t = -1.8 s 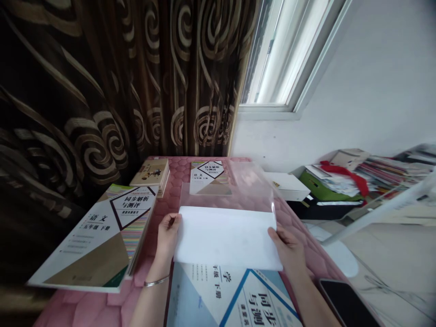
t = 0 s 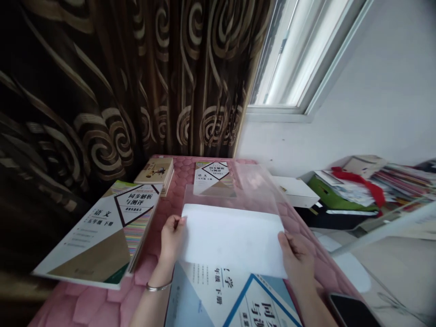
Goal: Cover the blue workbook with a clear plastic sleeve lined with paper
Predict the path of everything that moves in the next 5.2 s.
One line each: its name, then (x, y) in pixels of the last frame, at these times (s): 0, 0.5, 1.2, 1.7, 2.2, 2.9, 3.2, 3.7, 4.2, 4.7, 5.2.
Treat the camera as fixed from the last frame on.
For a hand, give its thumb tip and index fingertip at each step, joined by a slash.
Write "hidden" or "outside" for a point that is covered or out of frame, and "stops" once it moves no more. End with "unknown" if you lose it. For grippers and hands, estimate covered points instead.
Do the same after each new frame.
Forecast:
right hand: (280, 234)/(277, 238) (278, 234)/(277, 240) (278, 235)/(276, 235) (279, 235)/(278, 237) (279, 235)/(278, 236) (279, 233)/(277, 236) (280, 232)/(277, 235) (281, 232)/(282, 235) (282, 231)/(286, 239) (276, 227)/(274, 232) (278, 230)/(275, 237)

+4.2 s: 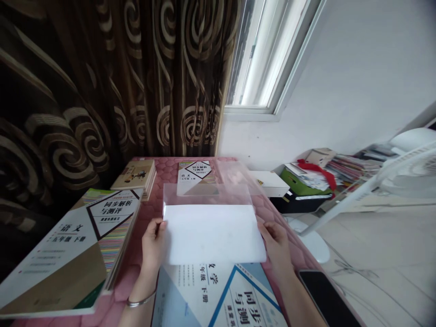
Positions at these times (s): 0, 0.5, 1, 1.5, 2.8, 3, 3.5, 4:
right hand: (258, 223)/(262, 230) (253, 220)/(252, 225) (255, 223)/(253, 229) (255, 224)/(254, 232) (259, 227)/(259, 237) (259, 227)/(259, 237) (259, 227)/(258, 236) (255, 226)/(254, 234)

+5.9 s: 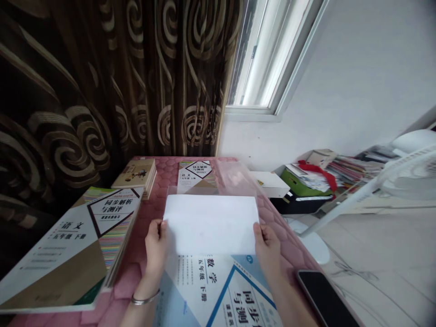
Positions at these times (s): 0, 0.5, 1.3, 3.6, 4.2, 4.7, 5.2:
left hand: (164, 223)/(164, 226) (165, 224)/(162, 231) (164, 222)/(158, 232) (158, 229)/(158, 227) (162, 223)/(161, 225) (165, 221)/(158, 235) (166, 221)/(164, 228)

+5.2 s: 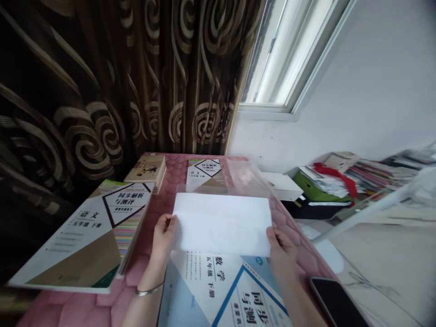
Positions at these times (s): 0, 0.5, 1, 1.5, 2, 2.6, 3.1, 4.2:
blue workbook: (221, 290) (223, 289) (223, 288) (224, 286) (224, 287) (224, 287) (222, 291) (214, 318)
left hand: (177, 216)/(174, 222) (179, 216)/(172, 225) (181, 217)/(174, 210) (181, 217)/(175, 213) (181, 217)/(176, 215) (179, 217)/(175, 215) (176, 218)/(176, 213) (175, 233)/(178, 206)
right hand: (268, 229)/(266, 236) (270, 228)/(268, 237) (270, 230)/(267, 232) (270, 227)/(268, 235) (269, 228)/(269, 238) (268, 229)/(270, 242) (267, 227)/(271, 230) (169, 247)/(167, 247)

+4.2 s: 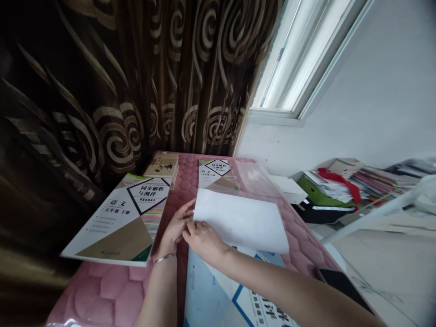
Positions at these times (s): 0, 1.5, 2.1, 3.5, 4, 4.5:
blue workbook: (235, 292) (241, 283) (242, 280) (249, 272) stops
clear plastic sleeve with white paper: (240, 218) (238, 217) (231, 216) (236, 209) (241, 208) (245, 210)
left hand: (197, 221)/(197, 198) (200, 224)/(201, 200) (193, 222)/(199, 203) (200, 218)/(201, 201) (197, 210)/(197, 211) (204, 208)/(201, 217)
right hand: (190, 234)/(188, 234) (234, 193)/(232, 189) (271, 251)/(278, 251) unknown

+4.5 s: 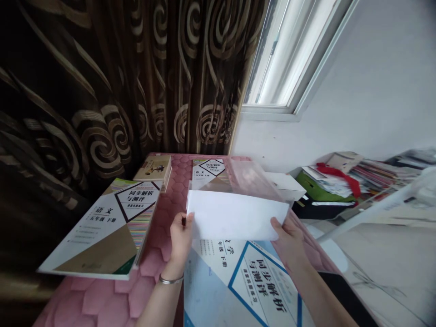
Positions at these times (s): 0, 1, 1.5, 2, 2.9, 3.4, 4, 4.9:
blue workbook: (240, 279) (240, 281) (240, 282) (238, 283) (232, 300) stops
clear plastic sleeve with white paper: (236, 213) (236, 215) (232, 216) (225, 217) (233, 219) (231, 219) (232, 219) (238, 222)
left hand: (192, 213)/(189, 223) (190, 214)/(187, 219) (189, 216)/(186, 208) (189, 231)/(194, 211) (188, 233)/(193, 216) (188, 235)/(193, 219) (185, 235)/(195, 216) (191, 236)/(198, 227)
right hand: (271, 219)/(268, 213) (272, 223)/(271, 225) (268, 219)/(268, 222) (261, 213)/(269, 209) (187, 241)/(184, 243) stops

